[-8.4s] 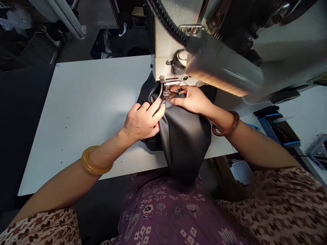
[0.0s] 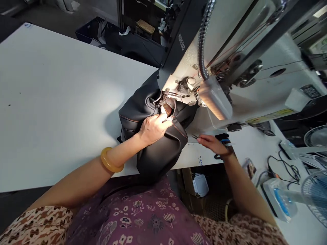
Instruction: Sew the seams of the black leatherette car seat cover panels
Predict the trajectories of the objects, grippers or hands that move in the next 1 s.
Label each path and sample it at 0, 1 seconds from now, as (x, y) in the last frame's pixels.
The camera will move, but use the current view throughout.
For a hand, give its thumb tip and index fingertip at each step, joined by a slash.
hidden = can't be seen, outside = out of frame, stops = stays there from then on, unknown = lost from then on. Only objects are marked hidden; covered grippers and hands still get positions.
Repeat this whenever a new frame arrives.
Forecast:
blue thread snips: (197, 138) (228, 146)
right hand: (196, 139)/(201, 144) (182, 107)/(182, 114)

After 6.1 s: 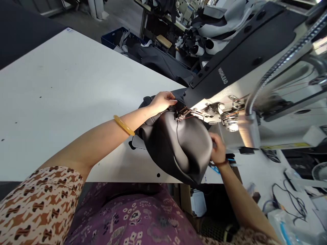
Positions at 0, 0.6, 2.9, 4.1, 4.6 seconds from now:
blue thread snips: (215, 167) (212, 168) (215, 142) (213, 171) (213, 171)
left hand: (176, 103)/(174, 102) (172, 93)/(170, 99) (149, 88)/(150, 96) (145, 122)/(142, 126) (175, 168)/(185, 152)

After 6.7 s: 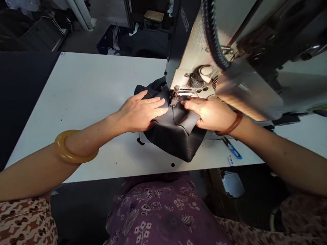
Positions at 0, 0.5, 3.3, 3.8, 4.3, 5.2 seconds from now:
black leatherette seat cover: (171, 122) (173, 124) (169, 116) (165, 114) (169, 109) (169, 113)
left hand: (153, 119)/(165, 111) (156, 129)/(164, 133) unknown
right hand: (191, 114)/(177, 108) (189, 131)/(180, 129) (178, 131)/(177, 128) (181, 122)/(180, 120) (176, 130)/(175, 127) (203, 104)/(202, 104)

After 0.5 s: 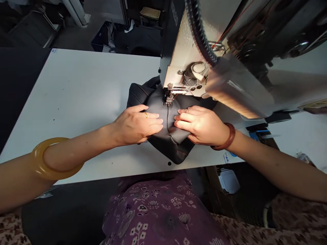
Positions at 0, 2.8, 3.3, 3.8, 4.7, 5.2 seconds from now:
black leatherette seat cover: (168, 122) (163, 115) (160, 113) (164, 108) (165, 112) (166, 113)
right hand: (183, 130)/(175, 128) (172, 130)/(172, 127) (175, 120)/(175, 118) (171, 129)/(170, 126) (199, 102)/(197, 102) (173, 137)/(172, 137)

